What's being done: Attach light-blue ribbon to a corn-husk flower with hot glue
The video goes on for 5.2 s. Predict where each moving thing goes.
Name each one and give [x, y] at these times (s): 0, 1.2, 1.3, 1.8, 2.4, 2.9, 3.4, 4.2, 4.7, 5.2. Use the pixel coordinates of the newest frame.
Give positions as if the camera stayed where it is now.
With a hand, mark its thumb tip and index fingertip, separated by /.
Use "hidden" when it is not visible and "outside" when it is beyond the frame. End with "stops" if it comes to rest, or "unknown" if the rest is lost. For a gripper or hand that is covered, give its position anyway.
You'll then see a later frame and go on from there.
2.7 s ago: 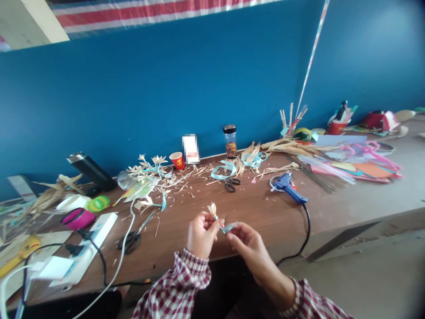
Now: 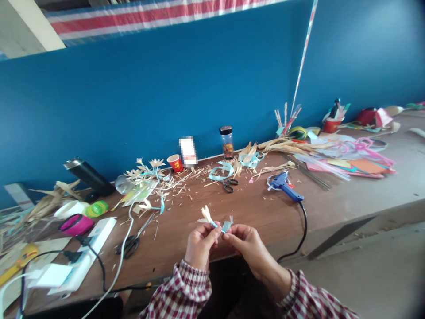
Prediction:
corn-husk flower on wire stem: [208, 217] [211, 220] [211, 220] [210, 222] [207, 222] [205, 222] [206, 221] [203, 220] [199, 218] [197, 217]
light-blue ribbon strip: [226, 227] [223, 236] [223, 236] [223, 236] [223, 233] [221, 235] [222, 234] [215, 235] [209, 230] [204, 226]
left hand: [222, 226]/[219, 226] [221, 227]/[220, 230] [221, 227]/[220, 230] [221, 228]/[217, 235] [219, 226]/[215, 233] [216, 224]/[211, 234] [214, 223]/[214, 227] [212, 236]/[213, 234] unknown
right hand: [224, 233]/[226, 239] [227, 232]/[228, 237] [227, 232]/[227, 237] [226, 234]/[226, 237] [222, 239]/[225, 234] [222, 242]/[225, 233] [221, 242]/[224, 235] [215, 244]/[218, 235] unknown

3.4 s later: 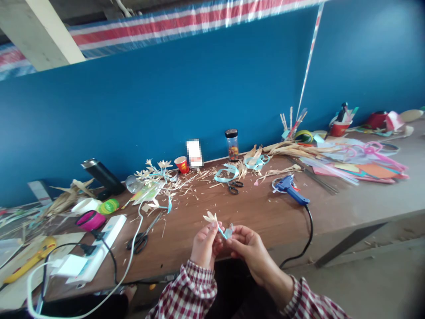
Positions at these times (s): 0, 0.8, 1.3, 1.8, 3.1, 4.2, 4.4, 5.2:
corn-husk flower on wire stem: [212, 220] [209, 219] [206, 218] [203, 216] [209, 202] [210, 204] [213, 204] [210, 207]
light-blue ribbon strip: [228, 233] [221, 234] [215, 229] [210, 225] [219, 214] [219, 215] [221, 218] [217, 220]
blue hot glue gun: [288, 188] [288, 188] [288, 188] [288, 188] [292, 182] [304, 163] [279, 179] [233, 216]
left hand: [220, 222]/[220, 226] [219, 234]/[219, 233] unknown

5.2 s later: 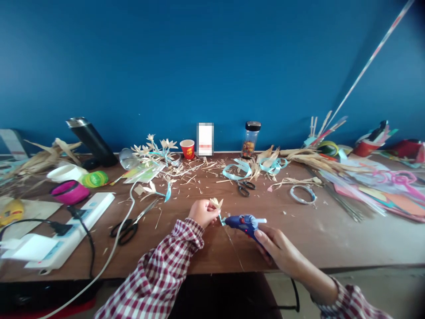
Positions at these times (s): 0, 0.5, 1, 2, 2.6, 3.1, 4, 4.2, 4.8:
blue hot glue gun: [246, 225] [248, 224] [250, 222] [247, 222] [246, 219] [243, 218] [249, 218] [249, 216] [261, 211]
right hand: [256, 230]/[260, 247] [256, 230]/[261, 247] [258, 225]/[261, 242] [255, 226]/[257, 241] [254, 223]/[259, 239] [252, 221]/[257, 237] [258, 222]/[262, 236] [257, 219]/[261, 234] [270, 219]/[268, 225]

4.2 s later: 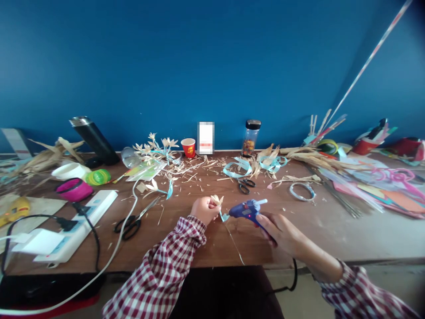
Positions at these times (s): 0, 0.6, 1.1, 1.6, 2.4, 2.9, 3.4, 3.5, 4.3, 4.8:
corn-husk flower on wire stem: [217, 202] [218, 201] [217, 201] [217, 199] [220, 211] [223, 213] [211, 210] [202, 205] [223, 219] [228, 224]
light-blue ribbon strip: [225, 217] [225, 216] [224, 216] [225, 214] [232, 230] [234, 232] [222, 228] [214, 220] [235, 240] [238, 247]
blue hot glue gun: [249, 211] [261, 206] [311, 197] [309, 193] [314, 196] stops
left hand: [219, 208]/[219, 210] [220, 208]/[219, 210] [224, 206]/[219, 206] [224, 205]/[219, 206] [230, 218]/[226, 216] [232, 224]/[230, 219] [220, 218]/[219, 217] [213, 214]/[211, 213] [232, 230]/[232, 229] [240, 235]/[235, 236]
right hand: [257, 215]/[261, 229] [270, 214]/[268, 221] [318, 210]/[319, 201] [314, 201]/[321, 198] [238, 225]/[235, 237] [241, 226]/[237, 241] [306, 211]/[289, 214] [346, 213]/[332, 224] [242, 229]/[233, 224] [243, 236]/[237, 227]

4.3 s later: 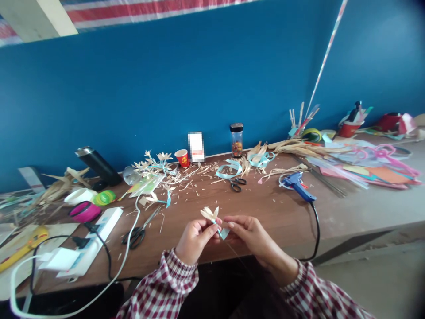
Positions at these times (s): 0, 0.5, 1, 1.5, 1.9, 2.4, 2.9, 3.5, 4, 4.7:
corn-husk flower on wire stem: [212, 216] [217, 220] [219, 220] [207, 213] [205, 215] [209, 213] [218, 207] [210, 219] stops
light-blue ribbon strip: [224, 233] [227, 239] [229, 238] [220, 227] [222, 228] [223, 228] [229, 226] [227, 233] [227, 235] [229, 238]
left hand: [219, 224]/[221, 224] [227, 228]/[226, 230] [229, 228]/[224, 232] [220, 216]/[215, 226] [217, 220]/[215, 224] [221, 222]/[220, 220] [223, 226]/[223, 224] [219, 230]/[218, 232] [223, 231]/[221, 230] [228, 231]/[225, 235]
right hand: [228, 222]/[223, 220] [230, 229]/[227, 223] [234, 230]/[229, 224] [234, 266]/[220, 255] [236, 237]/[233, 240] [236, 236]/[233, 243] [236, 234]/[235, 242] [233, 243]/[233, 250] [226, 247]/[225, 245] [231, 245]/[228, 248]

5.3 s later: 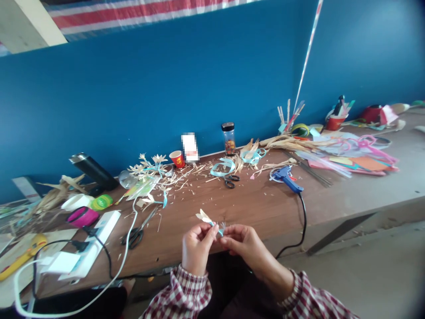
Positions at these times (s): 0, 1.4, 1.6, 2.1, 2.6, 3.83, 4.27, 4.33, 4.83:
corn-husk flower on wire stem: [205, 217] [206, 218] [205, 217] [207, 220] [211, 219] [215, 220] [197, 214] [197, 210] [196, 204]
light-blue ribbon strip: [221, 231] [220, 233] [220, 233] [220, 234] [221, 233] [221, 236] [207, 228] [206, 224] [203, 215]
blue hot glue gun: [284, 176] [284, 176] [284, 176] [284, 176] [284, 176] [284, 176] [292, 172] [303, 169] [310, 157]
left hand: [220, 226]/[217, 230] [217, 224]/[217, 230] [217, 224]/[216, 229] [219, 227]/[218, 232] [220, 230]/[221, 229] [221, 231]/[218, 227] [205, 218]/[206, 218] [203, 215]/[204, 215] [202, 205]/[200, 208]
right hand: [221, 239]/[220, 238] [219, 238]/[219, 246] [218, 239]/[217, 244] [219, 238]/[220, 247] [222, 239]/[223, 249] [296, 187]/[299, 184] [297, 182]/[297, 175] [301, 179]/[300, 175] [308, 163]/[308, 173]

